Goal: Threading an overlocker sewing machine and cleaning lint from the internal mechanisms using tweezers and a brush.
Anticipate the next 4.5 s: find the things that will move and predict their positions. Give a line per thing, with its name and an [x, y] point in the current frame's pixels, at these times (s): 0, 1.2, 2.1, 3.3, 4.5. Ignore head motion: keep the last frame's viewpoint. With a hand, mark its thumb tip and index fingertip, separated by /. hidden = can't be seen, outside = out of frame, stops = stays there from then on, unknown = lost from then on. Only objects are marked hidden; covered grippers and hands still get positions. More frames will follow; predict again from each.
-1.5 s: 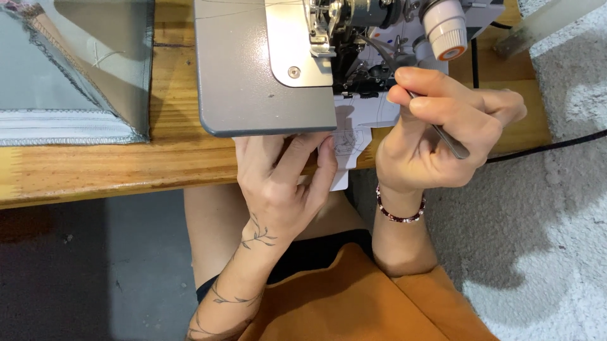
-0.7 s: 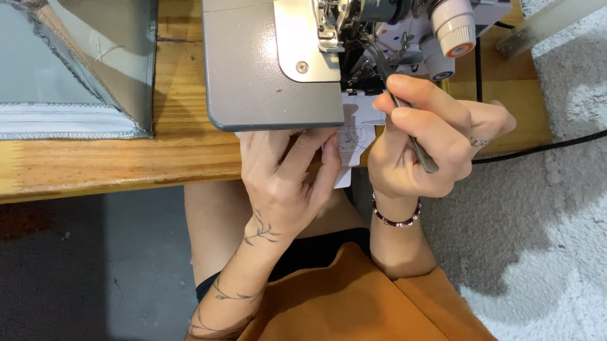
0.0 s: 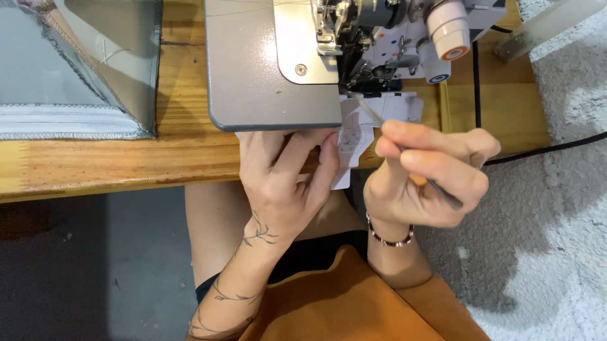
metal tweezers: [408, 153] [470, 198] [452, 178] [436, 175] [444, 169]
thin dark sewing thread: hidden [343, 159] [347, 148] [349, 126] [353, 123]
left hand: [329, 133]/[330, 130] [333, 208]/[333, 192] [353, 212]/[357, 199] [371, 168]/[377, 157] [351, 150]/[346, 141]
right hand: [392, 143]/[415, 156] [466, 196]/[471, 207] [447, 176]/[452, 184] [428, 175]/[460, 177] [437, 166]/[467, 180]

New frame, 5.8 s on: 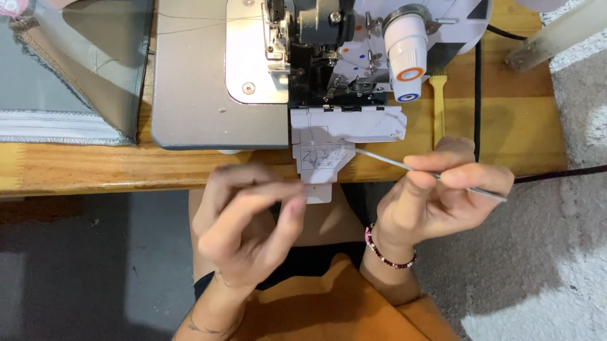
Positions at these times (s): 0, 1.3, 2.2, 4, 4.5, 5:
metal tweezers: [430, 174] [450, 158] [399, 140] hidden hidden [405, 169]
thin dark sewing thread: [311, 147] [312, 134] hidden hidden hidden [312, 140]
left hand: [299, 196]/[295, 186] [296, 159]/[292, 161] [557, 66]/[535, 68] unknown
right hand: [423, 168]/[442, 179] [448, 153]/[472, 167] [463, 161]/[462, 173] [409, 300]/[406, 310] unknown

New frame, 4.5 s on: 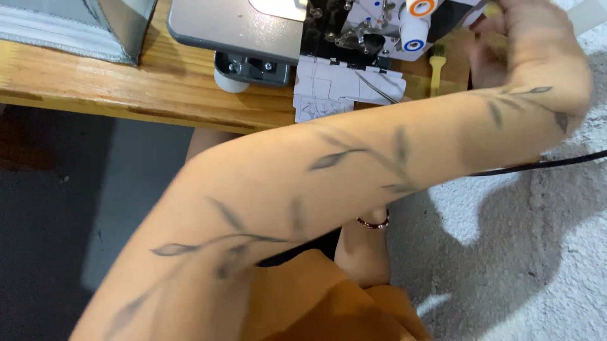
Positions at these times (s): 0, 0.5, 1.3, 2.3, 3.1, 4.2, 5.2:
metal tweezers: hidden [405, 74] [389, 8] outside [375, 30] [384, 18] outside

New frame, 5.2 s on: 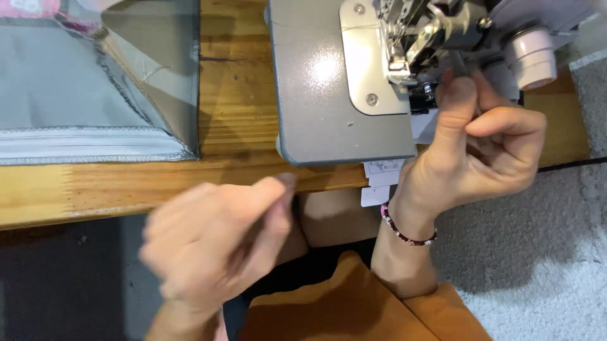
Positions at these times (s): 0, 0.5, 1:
metal tweezers: [462, 68] [472, 102] [476, 93]
right hand: [469, 84]/[469, 130] [454, 61]/[455, 118] [456, 66]/[455, 118]

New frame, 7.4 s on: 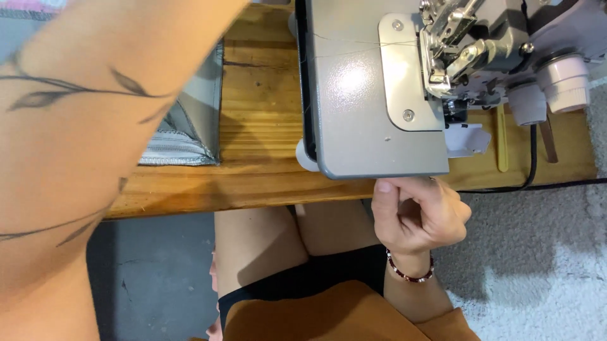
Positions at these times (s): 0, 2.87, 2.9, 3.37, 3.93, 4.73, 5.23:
right hand: [388, 178]/[385, 178] [449, 111]/[474, 109] [455, 105]/[475, 115] [466, 197]/[461, 190] [488, 220]/[476, 206] [501, 227]/[489, 208] [513, 212]/[500, 196]

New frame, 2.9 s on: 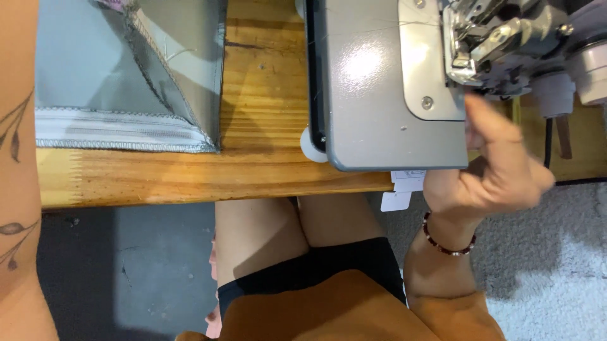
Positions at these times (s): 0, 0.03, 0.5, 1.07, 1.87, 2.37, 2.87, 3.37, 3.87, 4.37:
white hinged looper cover: [406, 183] [406, 183] [406, 183] [406, 183] [406, 183] [406, 183] [420, 147] [432, 149] [448, 117] [429, 82]
right hand: [463, 105]/[490, 104] [469, 99]/[490, 110] [479, 199]/[474, 192] [501, 224]/[489, 208] [515, 231]/[504, 211] [528, 216]/[515, 198] [522, 167]/[547, 145] [529, 165]/[557, 141] [496, 139]/[590, 86] [506, 128]/[577, 86]

